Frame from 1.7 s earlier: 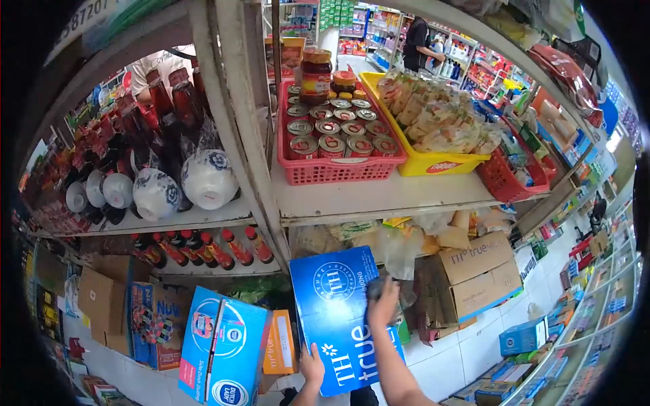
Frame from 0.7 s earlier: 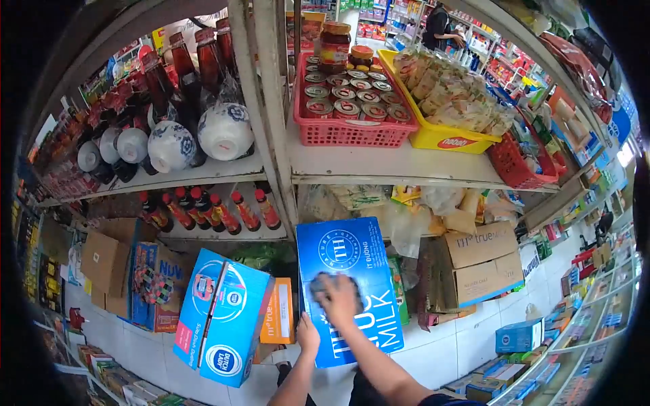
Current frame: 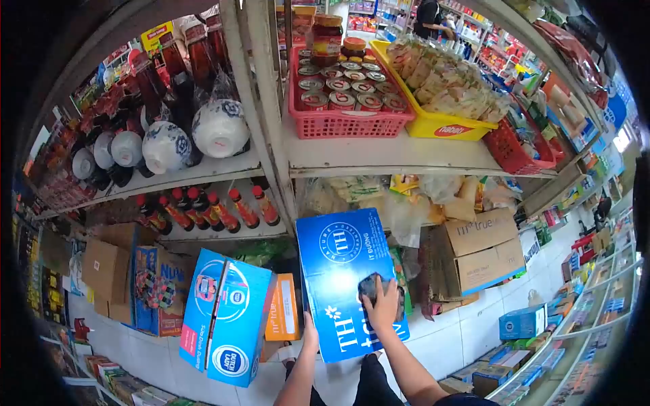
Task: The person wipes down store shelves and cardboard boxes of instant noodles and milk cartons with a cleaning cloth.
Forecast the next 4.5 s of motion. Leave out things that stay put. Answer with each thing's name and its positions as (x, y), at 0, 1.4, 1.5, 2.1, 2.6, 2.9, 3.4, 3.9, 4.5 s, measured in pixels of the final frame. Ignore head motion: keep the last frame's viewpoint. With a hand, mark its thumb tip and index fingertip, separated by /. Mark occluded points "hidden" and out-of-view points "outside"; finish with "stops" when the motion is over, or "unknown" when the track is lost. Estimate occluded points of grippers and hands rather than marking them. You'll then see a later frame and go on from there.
dark grey cleaning cloth: (373, 289) (330, 331) (342, 328) (373, 324) (346, 327) (344, 290) (339, 262) (348, 219) (352, 210)
left hand: (301, 312)/(315, 308) (310, 317)/(312, 308) (309, 316)/(314, 307) (317, 321)/(314, 310) (300, 316)/(314, 308) (319, 322)/(314, 310) (324, 322)/(313, 309) (324, 328)/(312, 310) (344, 295)/(331, 276)
right hand: (359, 299)/(372, 280) (321, 341)/(330, 319) (334, 341)/(343, 318) (359, 337)/(372, 317) (341, 339)/(350, 317) (336, 302)/(349, 281) (330, 272)/(344, 250) (335, 228)/(351, 208) (337, 219)/(350, 201)

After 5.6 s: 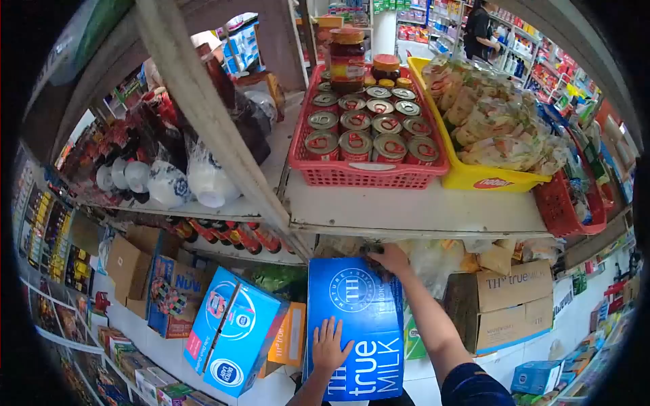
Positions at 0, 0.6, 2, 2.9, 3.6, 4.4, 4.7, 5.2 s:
dark grey cleaning cloth: (373, 251) (410, 310) (403, 328) (407, 370) (409, 319) (405, 344) (404, 381) (400, 358)
right hand: (370, 256)/(381, 249) (406, 313)/(411, 303) (399, 324)/(399, 309) (404, 368)/(402, 362) (407, 321)/(410, 312) (394, 349)/(402, 337) (399, 378)/(401, 372) (399, 351)/(399, 347)

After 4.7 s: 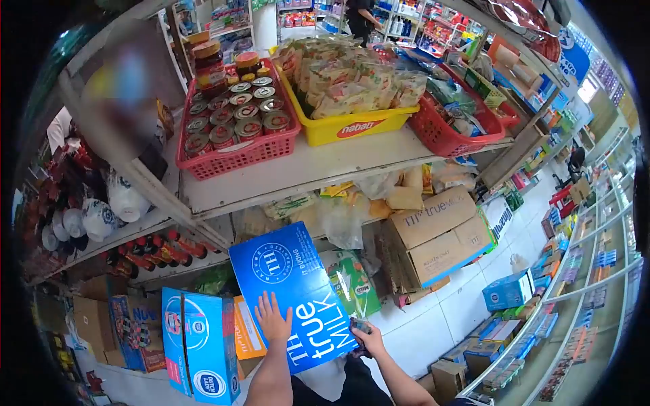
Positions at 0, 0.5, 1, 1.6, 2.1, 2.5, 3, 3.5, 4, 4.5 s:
dark grey cleaning cloth: (360, 330) (349, 312) (338, 285) (321, 258) (318, 243) (312, 226) (345, 242) (321, 229) (332, 214) (294, 298)
right hand: (352, 329)/(354, 323) (344, 305)/(344, 303) (335, 284)/(333, 283) (316, 254)/(320, 255) (310, 236)/(312, 238) (307, 228)/(310, 225) (343, 239)/(346, 229) (330, 217)/(323, 214) (348, 206)/(342, 200) (294, 297)/(298, 278)

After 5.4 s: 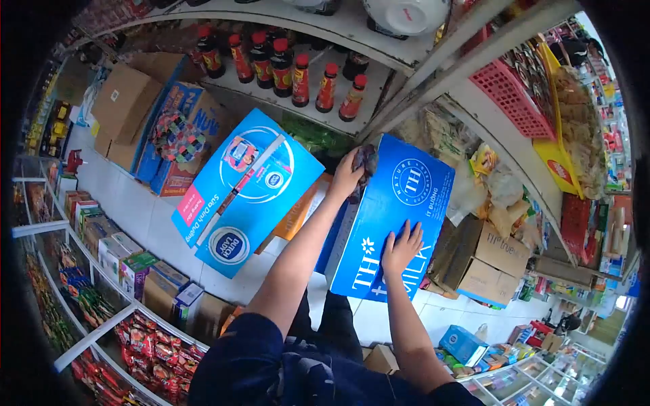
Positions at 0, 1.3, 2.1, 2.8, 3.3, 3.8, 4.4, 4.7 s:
dark grey cleaning cloth: (364, 161) (337, 233) (324, 268) (332, 246) (346, 193) (348, 173) (356, 153) (343, 191)
left hand: (362, 169)/(355, 148) (342, 237)/(337, 223) (326, 273)/(320, 261) (336, 248)/(330, 233) (349, 196)/(345, 183) (356, 167)/(353, 156) (365, 154)/(355, 143) (348, 191)/(346, 179)

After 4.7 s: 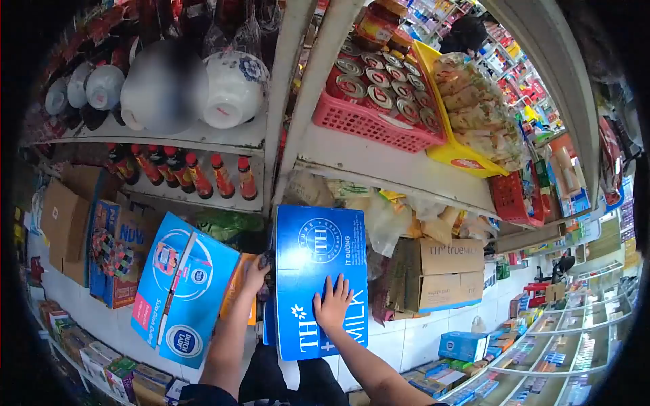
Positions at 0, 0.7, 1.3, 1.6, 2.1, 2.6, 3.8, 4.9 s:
dark grey cleaning cloth: (265, 266) (297, 273) (334, 294) (340, 326) (338, 237) (261, 341) (415, 176) (453, 183)
left hand: (270, 265)/(265, 254) (292, 281)/(304, 271) (345, 300)/(354, 292) (353, 333)/(366, 329) (357, 237)/(361, 230) (266, 345)/(264, 331) (305, 361)/(301, 338) (360, 202)/(370, 167)
right hand: (317, 294)/(330, 278) (350, 314)/(367, 305) (385, 320)/(377, 311) (380, 338)/(362, 330) (371, 335)/(359, 328) (369, 333)/(356, 328) (417, 182)/(422, 164) (459, 190)/(452, 179)

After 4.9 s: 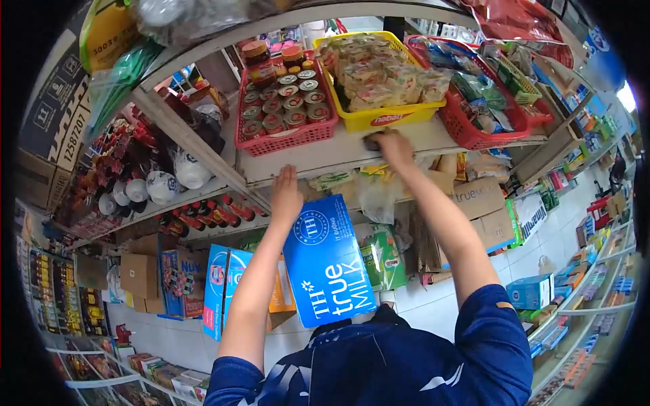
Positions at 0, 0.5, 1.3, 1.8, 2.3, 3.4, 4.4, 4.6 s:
dark grey cleaning cloth: (376, 142) (436, 180) (465, 294) (372, 274) (372, 278) (357, 230) (385, 279) (354, 266)
left hand: (296, 192)/(291, 167) (307, 227)/(298, 200) (341, 311)/(324, 297) (330, 279)/(312, 275) stops
right hand: (384, 145)/(373, 139) (444, 178)/(443, 164) (471, 287)/(471, 280) (374, 275)/(369, 263) (369, 272)/(371, 265) (355, 231)/(358, 224) (380, 282)/(378, 273) (359, 273)/(354, 262)

